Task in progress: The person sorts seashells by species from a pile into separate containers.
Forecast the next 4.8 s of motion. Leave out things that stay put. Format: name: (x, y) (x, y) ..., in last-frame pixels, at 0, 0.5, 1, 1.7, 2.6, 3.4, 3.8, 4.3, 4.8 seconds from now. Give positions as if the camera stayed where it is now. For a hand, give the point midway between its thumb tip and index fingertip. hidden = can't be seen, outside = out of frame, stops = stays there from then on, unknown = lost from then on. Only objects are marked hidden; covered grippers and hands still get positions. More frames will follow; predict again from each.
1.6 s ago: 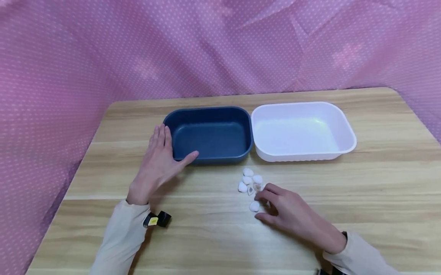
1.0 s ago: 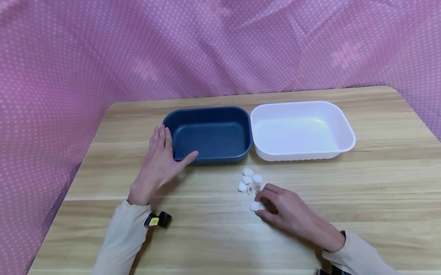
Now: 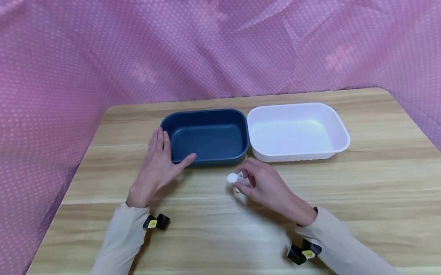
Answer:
white seashell: (232, 178) (224, 159) (215, 144) (208, 142) stops
right hand: (231, 180) (223, 161) (214, 146) (207, 143) (231, 160) (258, 188) (257, 189) (260, 190) (262, 190)

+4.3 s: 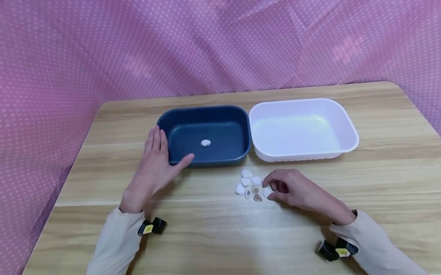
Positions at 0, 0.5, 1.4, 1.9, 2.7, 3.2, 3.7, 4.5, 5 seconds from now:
white seashell: (267, 192) (268, 192) (261, 184) (252, 174) (242, 167) (238, 162) (229, 151) (218, 142) (217, 141)
right hand: (262, 193) (264, 192) (261, 185) (250, 174) (241, 168) (236, 164) (227, 152) (215, 142) (217, 142)

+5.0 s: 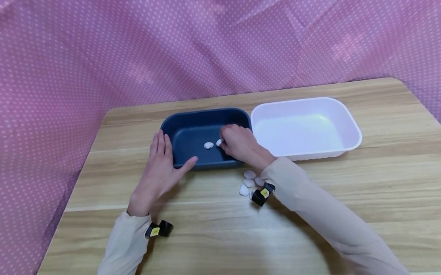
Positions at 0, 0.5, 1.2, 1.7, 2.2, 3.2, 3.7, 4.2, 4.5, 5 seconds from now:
white seashell: (259, 181) (259, 181) (259, 181) (259, 181) (258, 182) (258, 183) (257, 184) (256, 183) (255, 184) (246, 177)
right hand: (219, 143) (220, 143) (239, 167) (253, 181) (253, 183) (255, 185) (254, 184) (253, 184) (251, 184) (243, 179)

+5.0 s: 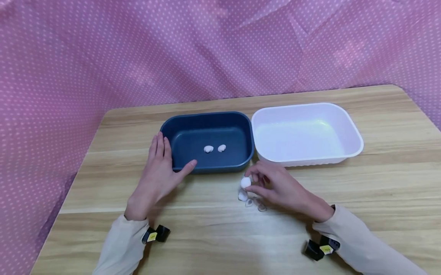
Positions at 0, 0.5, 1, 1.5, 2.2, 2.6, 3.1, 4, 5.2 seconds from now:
white seashell: (246, 182) (237, 174) (223, 155) (216, 152) stops
right hand: (242, 184) (234, 175) (220, 156) (211, 152) (213, 142) (235, 154) (242, 187) (237, 198) (242, 198)

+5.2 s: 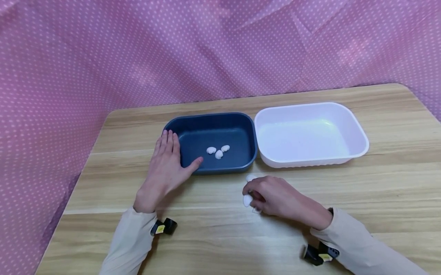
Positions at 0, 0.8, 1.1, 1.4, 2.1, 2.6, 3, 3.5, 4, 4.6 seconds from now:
white seashell: (247, 200) (245, 201) (244, 200) (243, 194) (234, 177) (233, 174) (230, 167) (225, 150) (221, 140) (220, 142)
right hand: (245, 199) (242, 201) (240, 200) (241, 194) (231, 177) (230, 174) (226, 168) (223, 150) (219, 139) (218, 140)

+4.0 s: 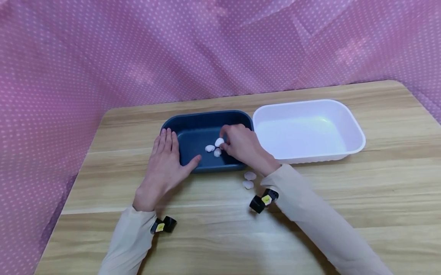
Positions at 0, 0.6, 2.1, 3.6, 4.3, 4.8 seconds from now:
white seashell: (248, 184) (248, 184) (248, 184) (247, 195) (254, 192) (254, 192)
right hand: (217, 142) (216, 141) (230, 151) (241, 198) (252, 194) (252, 193)

